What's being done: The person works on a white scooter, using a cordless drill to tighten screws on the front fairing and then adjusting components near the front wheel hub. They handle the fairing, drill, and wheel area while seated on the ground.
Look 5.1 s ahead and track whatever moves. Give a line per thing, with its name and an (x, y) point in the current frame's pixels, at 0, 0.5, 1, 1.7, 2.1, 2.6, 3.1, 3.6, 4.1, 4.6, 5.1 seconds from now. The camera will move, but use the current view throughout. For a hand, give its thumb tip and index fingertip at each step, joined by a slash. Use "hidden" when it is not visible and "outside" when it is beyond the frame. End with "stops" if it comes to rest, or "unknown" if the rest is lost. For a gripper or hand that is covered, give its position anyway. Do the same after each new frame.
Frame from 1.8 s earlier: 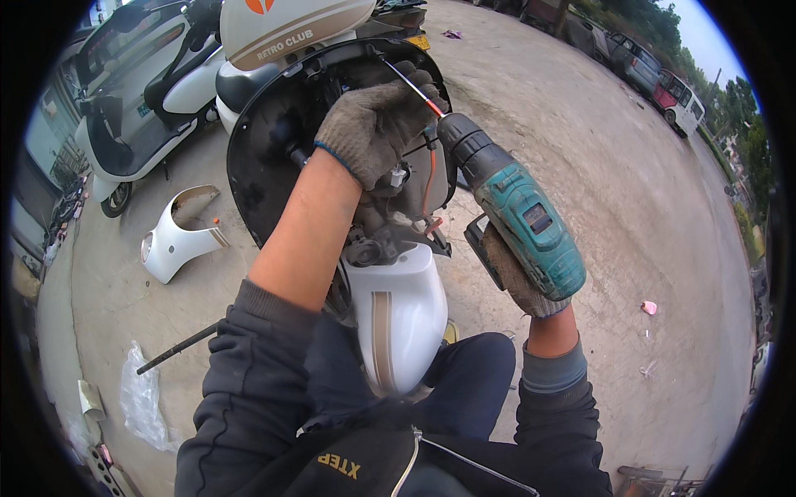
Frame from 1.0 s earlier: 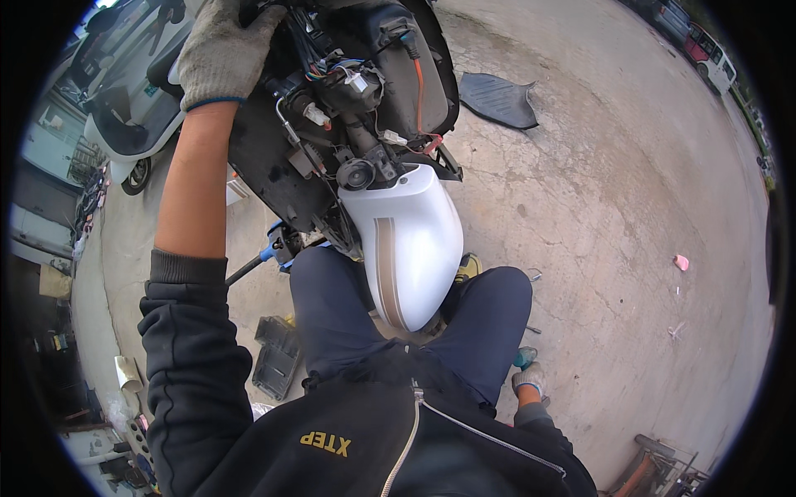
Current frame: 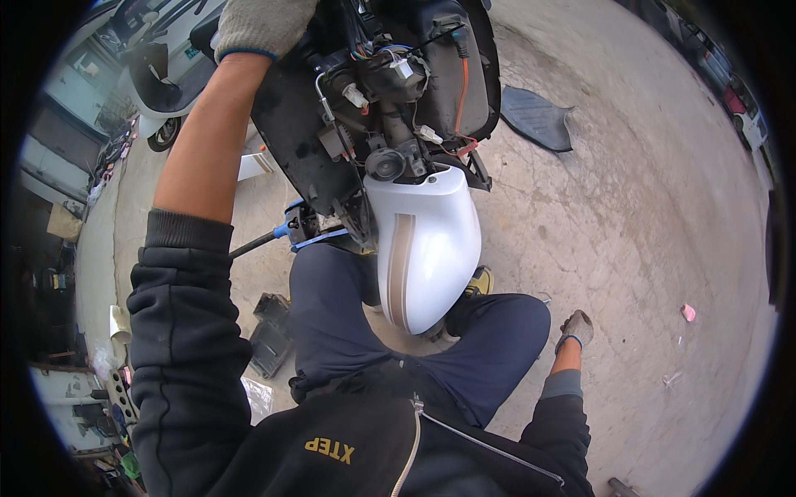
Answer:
left hand: outside outside (411, 70)/(402, 30) (354, 53)/(350, 33) (378, 65)/(359, 32) (377, 51)/(374, 26) (378, 42)/(363, 23) (377, 41)/(366, 23) (367, 52)/(373, 25) (379, 43)/(378, 24) (374, 44)/(372, 22)
right hand: (579, 310)/(577, 309) (516, 200)/(508, 200) (513, 179)/(505, 177) (522, 180)/(515, 180) (519, 181)/(511, 182) (518, 184)/(512, 185) (512, 188)/(508, 189) (501, 189)/(498, 187) (506, 187)/(501, 180) (501, 183)/(494, 182) (499, 183)/(492, 186)

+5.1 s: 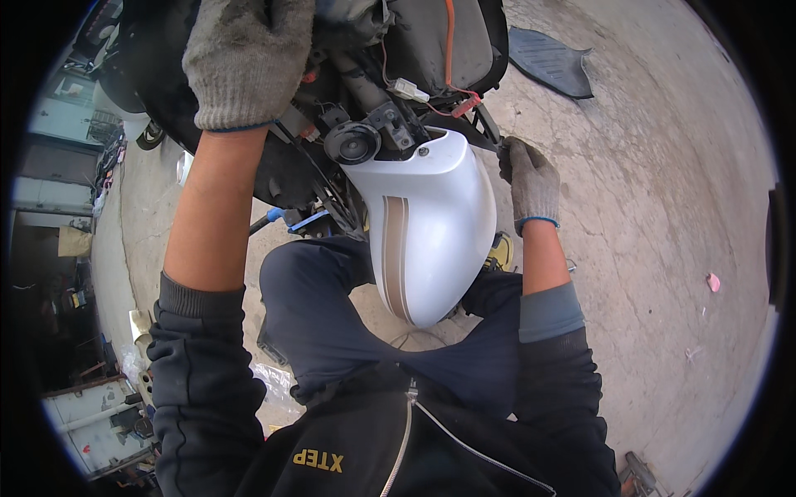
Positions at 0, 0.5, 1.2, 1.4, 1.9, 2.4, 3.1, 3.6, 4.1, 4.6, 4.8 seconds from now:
silver brake caliper: hidden hidden hidden hidden (484, 220) (484, 220) (484, 220) (478, 208) stops
left hand: outside outside outside outside outside (253, 4)/outside outside outside outside (218, 1)/outside (224, 10)/outside
right hand: (514, 143)/(505, 146) (466, 164)/(488, 133) (512, 211)/(513, 213) (509, 260)/(500, 266) (464, 286)/(463, 273) (484, 201)/(475, 202) (466, 200)/(461, 197) (460, 220)/(469, 202) (466, 223)/(469, 211) (463, 224)/(467, 220) (464, 226)/(463, 216)

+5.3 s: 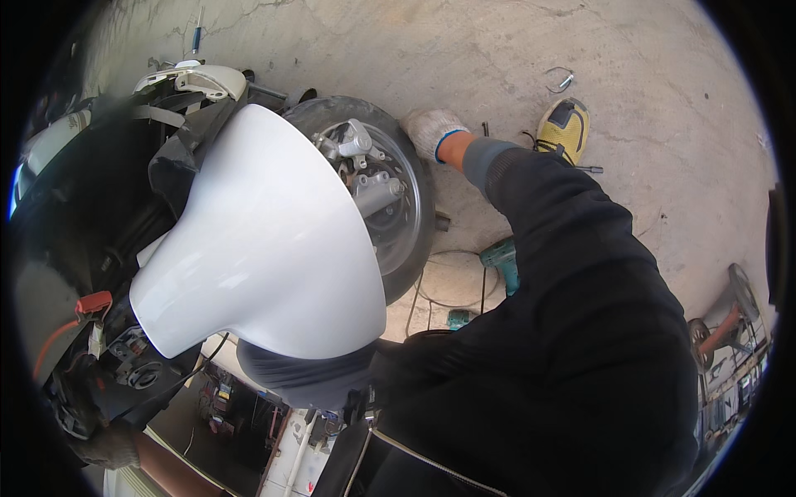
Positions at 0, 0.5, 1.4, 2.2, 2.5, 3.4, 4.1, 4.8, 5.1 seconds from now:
silver brake caliper: (353, 139) (353, 139) (353, 139) (354, 151) (355, 159) hidden hidden hidden (342, 188)
short steel bolt: hidden hidden (402, 129) (394, 141) (389, 149) (368, 179) stops
right hand: (422, 135)/(414, 128) (428, 141)/(424, 133) (410, 134)/(407, 117) (401, 150)/(395, 126) (395, 160)/(391, 140) (383, 185)/(373, 170) (383, 193)/(362, 180) (379, 190)/(372, 179) (384, 187)/(375, 171)

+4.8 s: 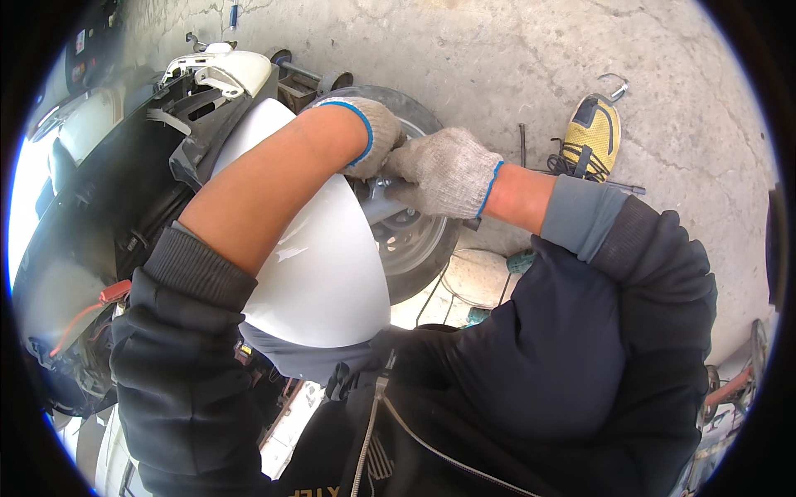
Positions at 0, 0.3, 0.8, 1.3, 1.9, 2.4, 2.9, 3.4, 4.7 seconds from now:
silver brake caliper: hidden (366, 182) (380, 160) stops
short steel bolt: (387, 181) (389, 181) (410, 177) (401, 171) (400, 172) (399, 173) (396, 171) (397, 172) hidden
right hand: (398, 191)/(395, 177) (403, 189)/(397, 170) (431, 186)/(420, 166) (424, 192)/(415, 174) (420, 192)/(427, 179) (427, 188)/(428, 182) (411, 190)/(420, 179) (423, 192)/(425, 180) (416, 193)/(420, 176)

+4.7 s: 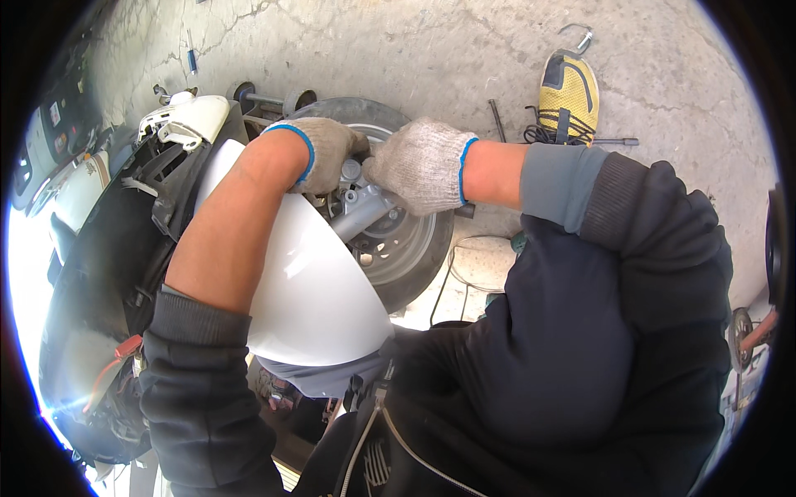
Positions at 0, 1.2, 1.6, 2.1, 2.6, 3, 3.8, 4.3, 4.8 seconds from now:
short steel bolt: (585, 41) (585, 41) (585, 41) (585, 41) (585, 36) (585, 33) (397, 104) (377, 129) (357, 190)
left hand: (320, 179)/(358, 157) (315, 185)/(356, 159) (318, 183)/(357, 158) (319, 180)/(358, 155) (304, 149)/(307, 141) (308, 162)/(303, 158) (294, 166)/(292, 154) (292, 166)/(296, 160) (310, 169)/(310, 162)
right hand: (392, 197)/(394, 178) (390, 198)/(392, 185) (391, 196)/(395, 185) (387, 194)/(395, 179) (542, 18)/(553, 6) (580, 33)/(590, 22) (394, 110)/(392, 92) (377, 143)/(372, 124) (373, 198)/(362, 180)

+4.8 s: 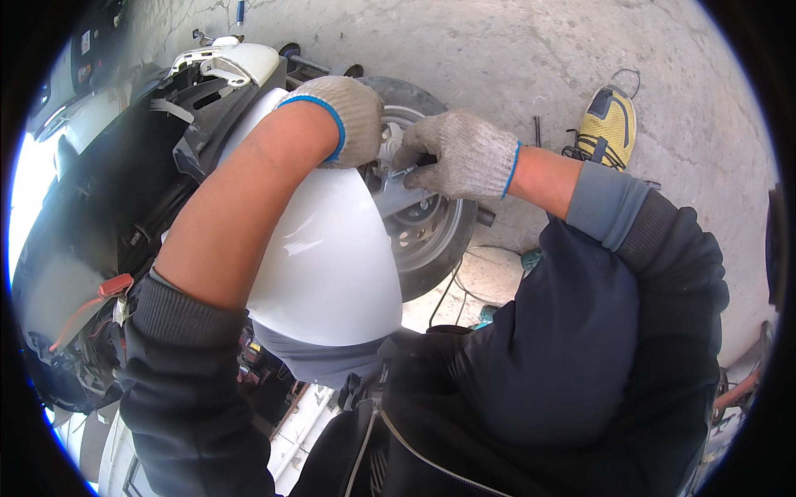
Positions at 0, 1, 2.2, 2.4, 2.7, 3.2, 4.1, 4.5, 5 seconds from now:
left hand: (353, 139)/(353, 134) (354, 146)/(352, 137) (362, 139)/(354, 132) (361, 139)/(355, 131) (356, 138)/(353, 132) (363, 134)/(355, 126) (367, 124)/(366, 117) (405, 139)/(400, 135) (403, 143)/(403, 135)
right hand: (415, 182)/(405, 163) (407, 190)/(410, 173) (408, 174)/(420, 162) (413, 185)/(421, 174) (399, 181)/(426, 166) (410, 189)/(418, 170) (427, 183)/(442, 150) (443, 199)/(441, 178) (443, 197)/(438, 184)

